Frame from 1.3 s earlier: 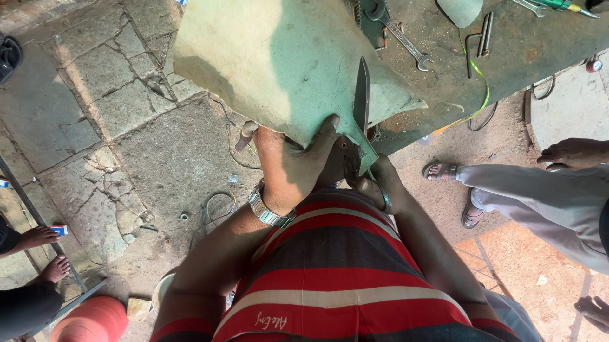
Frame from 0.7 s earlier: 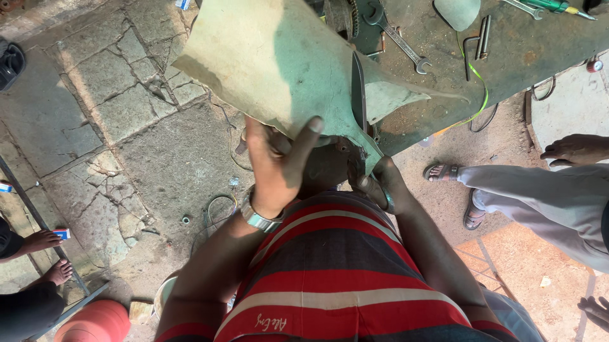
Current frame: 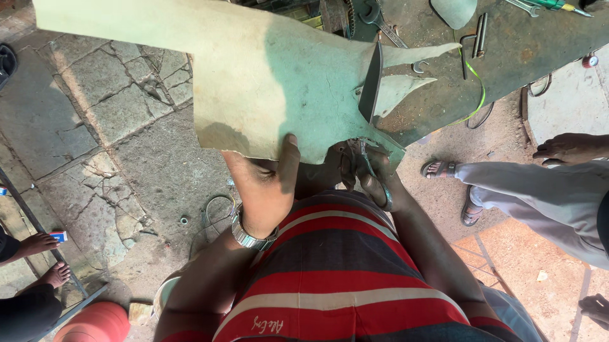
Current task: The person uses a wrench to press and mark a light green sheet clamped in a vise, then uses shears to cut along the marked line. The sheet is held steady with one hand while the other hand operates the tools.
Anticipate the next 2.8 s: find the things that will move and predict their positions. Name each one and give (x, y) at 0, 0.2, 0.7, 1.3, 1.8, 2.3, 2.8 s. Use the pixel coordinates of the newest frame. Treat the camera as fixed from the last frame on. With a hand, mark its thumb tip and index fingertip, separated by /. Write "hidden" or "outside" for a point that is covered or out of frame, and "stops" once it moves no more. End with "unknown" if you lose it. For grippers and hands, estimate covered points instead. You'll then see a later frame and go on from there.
light green sheet: (276, 80) (276, 83) (274, 78) (278, 78) (288, 74) (311, 65) (309, 63)
left hand: (294, 145)/(256, 123) (297, 150)/(261, 128) (290, 140)/(256, 115) (291, 143)/(256, 115) (288, 134)/(222, 82) (295, 120)/(245, 48) (295, 120)/(240, 48)
right hand: (366, 185)/(343, 171) (360, 182)/(347, 171) (355, 179)/(347, 146) (353, 170)/(341, 156) (350, 175)/(345, 161) (354, 179)/(351, 171) (353, 171)/(350, 168)

